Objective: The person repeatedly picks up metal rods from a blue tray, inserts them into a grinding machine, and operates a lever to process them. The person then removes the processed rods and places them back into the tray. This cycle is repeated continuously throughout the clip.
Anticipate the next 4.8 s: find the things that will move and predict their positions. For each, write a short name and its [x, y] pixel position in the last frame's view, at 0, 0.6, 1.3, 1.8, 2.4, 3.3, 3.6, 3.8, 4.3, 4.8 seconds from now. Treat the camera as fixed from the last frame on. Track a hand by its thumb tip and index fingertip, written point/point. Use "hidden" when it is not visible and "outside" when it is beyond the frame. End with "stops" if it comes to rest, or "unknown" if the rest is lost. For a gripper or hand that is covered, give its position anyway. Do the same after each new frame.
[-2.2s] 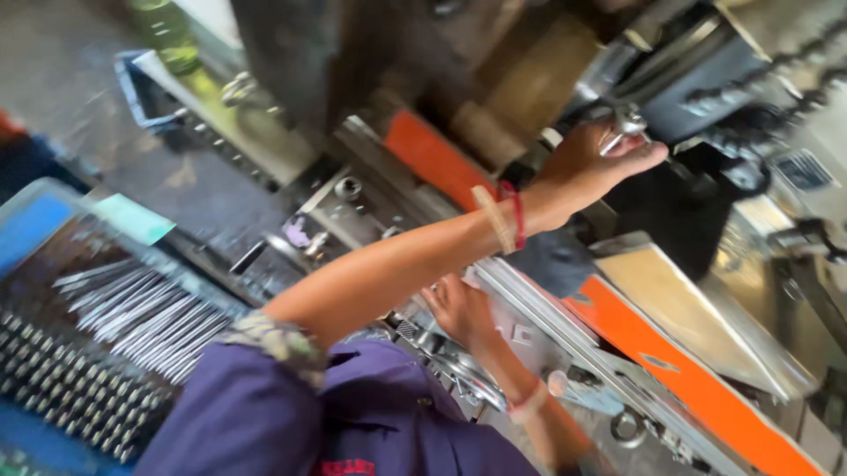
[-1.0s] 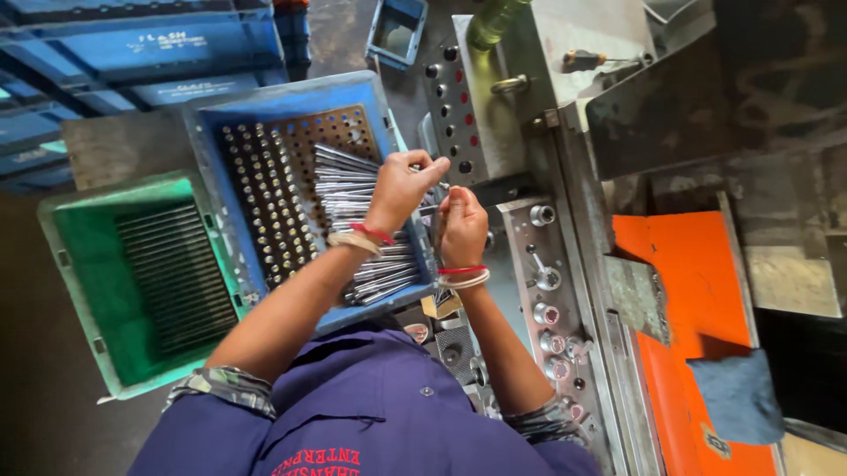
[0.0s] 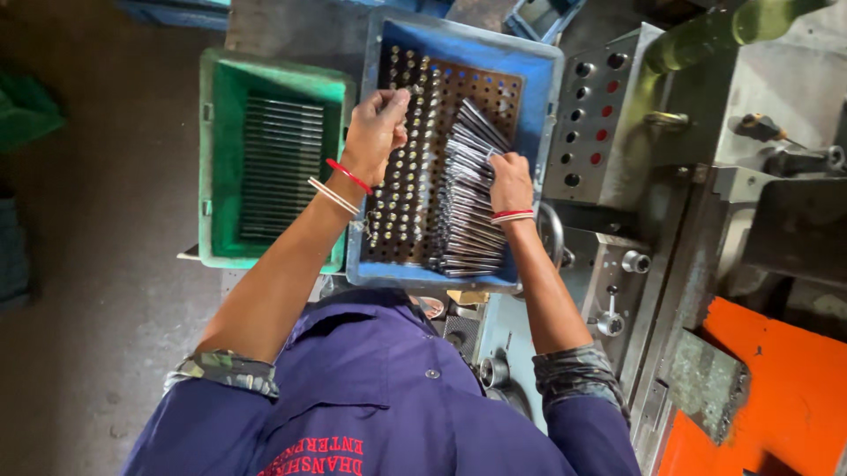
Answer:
steel rod: hidden [366, 226] [479, 219] [499, 263] [487, 256] [520, 244] [436, 164] [365, 166] [676, 298] outside
small metal rod clamp: hidden hidden [464, 186] [509, 230] [489, 254] [530, 245] [447, 141] [374, 123] hidden hidden
left hand: [403, 90]/[405, 102] [369, 106]/[376, 122] [471, 167]/[480, 184] [512, 214]/[516, 233] [520, 262]/[496, 264] [563, 264]/[535, 274] [454, 116]/[454, 132] [384, 103]/[389, 106] [763, 284]/[757, 286] outside
right hand: [499, 168]/[491, 159] [377, 246]/[378, 245] [486, 248]/[494, 258] [499, 295]/[508, 306] [501, 320]/[502, 316] [535, 325]/[514, 353] [537, 371]/[519, 384] [464, 418]/[451, 435] outside outside

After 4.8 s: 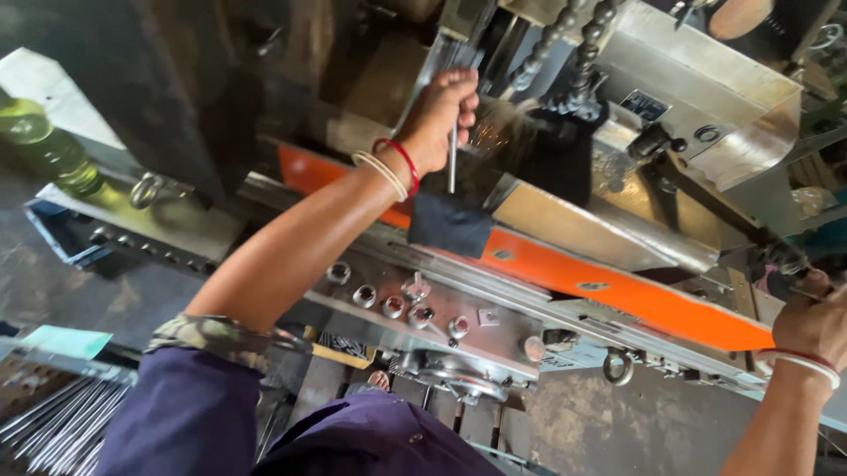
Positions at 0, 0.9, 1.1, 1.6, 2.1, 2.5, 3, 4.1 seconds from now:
steel rod: [453, 152] [477, 183] [481, 189] [485, 187] [493, 178] [511, 160] stops
left hand: [474, 81]/[472, 78] [497, 180]/[494, 177] [497, 178]/[495, 176] [499, 183]/[497, 179] [525, 128]/[520, 130] [519, 107]/[521, 109] [505, 88]/[510, 100] [496, 88]/[509, 106]
right hand: [814, 285]/[810, 294] [803, 259]/[804, 300] [806, 259]/[801, 296] [806, 257]/[802, 295] [806, 258]/[807, 299] [807, 260]/[810, 304] [813, 263]/[815, 306] [825, 269]/[825, 309]

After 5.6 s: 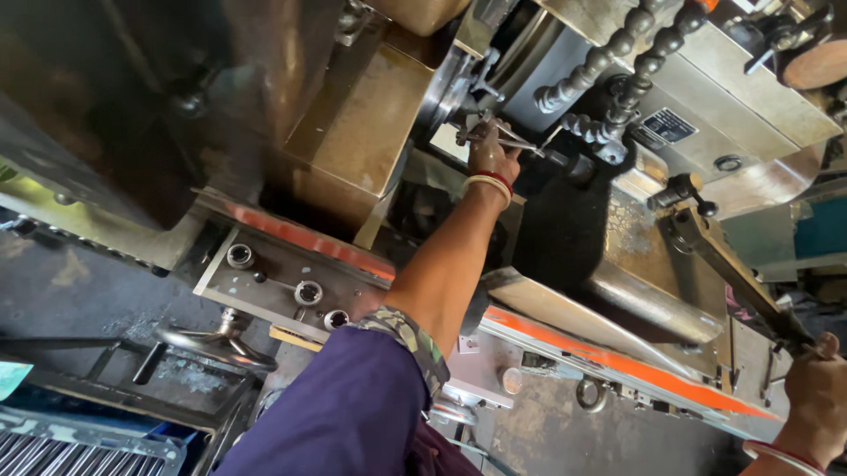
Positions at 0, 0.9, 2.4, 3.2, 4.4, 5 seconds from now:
steel rod: [500, 141] [532, 155] [26, 457] [43, 461] hidden hidden
long dark machine lever: [736, 280] [700, 274] hidden hidden hidden hidden
small metal rod clamp: [467, 134] [539, 147] outside hidden hidden outside
left hand: [493, 113]/[487, 109] [544, 170]/[555, 148] [16, 426]/[44, 436] outside outside outside
right hand: [827, 342]/[810, 365] [447, 366]/[445, 349] outside/[41, 471] [60, 450]/[42, 452] outside outside

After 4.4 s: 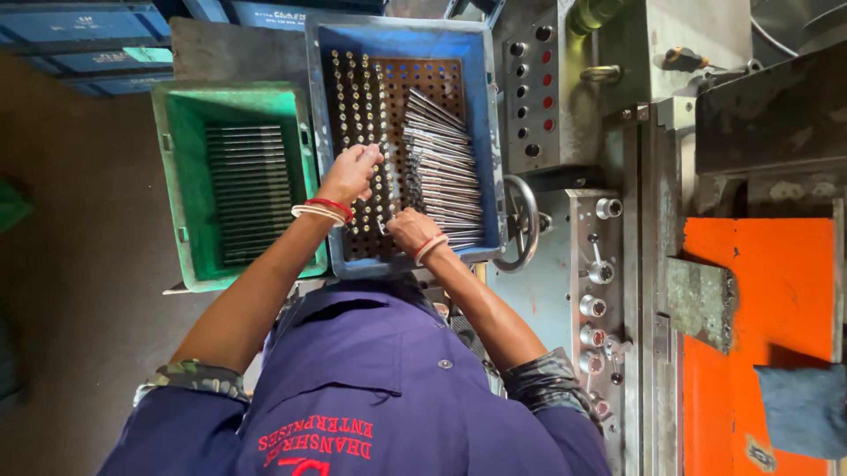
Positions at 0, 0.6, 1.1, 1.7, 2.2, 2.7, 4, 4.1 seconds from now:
steel rod: [384, 226] [456, 174] [470, 224] [461, 205] [480, 208] [411, 163] [823, 387] [785, 382]
small metal rod clamp: hidden [442, 200] [468, 202] [466, 201] [486, 205] [418, 127] hidden hidden
left hand: [376, 144]/[383, 160] [445, 166]/[460, 178] [472, 185]/[484, 195] [498, 209]/[485, 223] [520, 213]/[503, 233] [422, 105]/[430, 120] outside outside
right hand: [392, 231]/[393, 230] [442, 200]/[444, 197] [473, 249]/[487, 251] [498, 265]/[503, 258] [487, 260]/[481, 284] [542, 312]/[537, 314] outside outside

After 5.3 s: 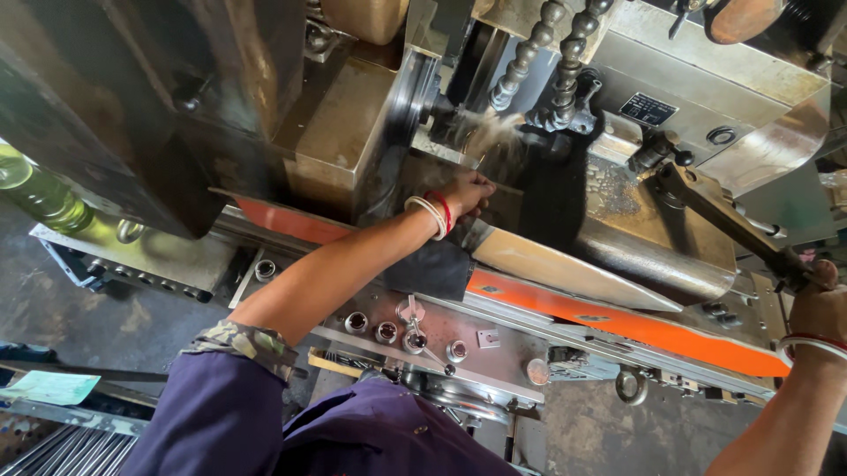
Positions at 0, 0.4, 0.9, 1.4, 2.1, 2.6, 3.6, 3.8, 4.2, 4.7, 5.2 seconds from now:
steel rod: hidden hidden [509, 131] [505, 130] [508, 131] [509, 165] [494, 134] [493, 146] [484, 178] [135, 286] [95, 370]
steel rod: [476, 201] [476, 200] [499, 180] [501, 176] [501, 178] [503, 143] [503, 125] [501, 127] hidden hidden hidden
long dark machine lever: [735, 225] [734, 225] [732, 223] [734, 226] [734, 222] [739, 217] [726, 219] [706, 208] [706, 208] hidden hidden
small metal rod clamp: hidden hidden hidden [465, 116] [474, 121] [464, 149] [455, 135] [456, 138] [487, 107] [103, 291] [57, 384]
left hand: [493, 186]/[491, 189] [492, 182]/[490, 181] [499, 106]/[501, 120] [491, 102]/[494, 121] [482, 103]/[493, 122] [483, 120]/[489, 120] [471, 108]/[470, 107] [472, 114]/[486, 122] [515, 134]/[520, 119] [116, 274]/[121, 273] [65, 355]/[86, 370]
right hand: [825, 267]/[813, 297] [826, 268]/[822, 297] [830, 275]/[828, 317] [841, 290]/[838, 328] [844, 286]/[844, 324] outside/[843, 310] [834, 293]/outside [839, 289]/outside [422, 338]/[427, 306] [296, 319]/[292, 288] [110, 352]/[131, 376]

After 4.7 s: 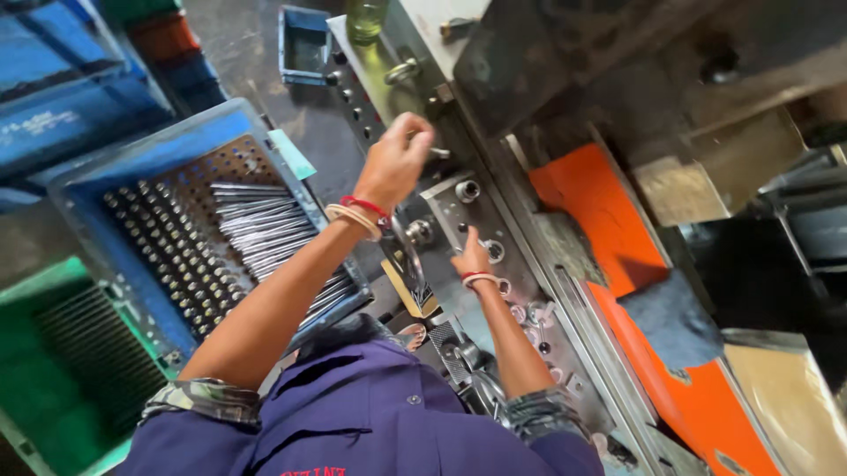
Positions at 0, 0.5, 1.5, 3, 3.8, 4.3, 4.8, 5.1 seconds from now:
steel rod: [431, 151] [354, 184] [315, 278] hidden hidden hidden hidden hidden
steel rod: hidden hidden hidden [248, 259] [247, 269] [230, 338] [265, 292] [188, 303]
small metal rod clamp: [410, 136] [326, 173] hidden [257, 260] [247, 265] [243, 275] [261, 226] [160, 262]
left hand: [433, 134]/[427, 132] [348, 159]/[346, 178] [234, 253]/[226, 259] [241, 242]/[253, 247] [268, 254]/[265, 261] [270, 262]/[269, 286] [243, 210]/[259, 222] [147, 243]/[154, 242]
right hand: [451, 244]/[466, 219] [377, 182]/[372, 209] [329, 283]/[325, 277] [220, 295]/[225, 286] [295, 297]/[301, 300] [278, 309]/[284, 311] [334, 288]/[354, 320] [460, 378]/[457, 405]

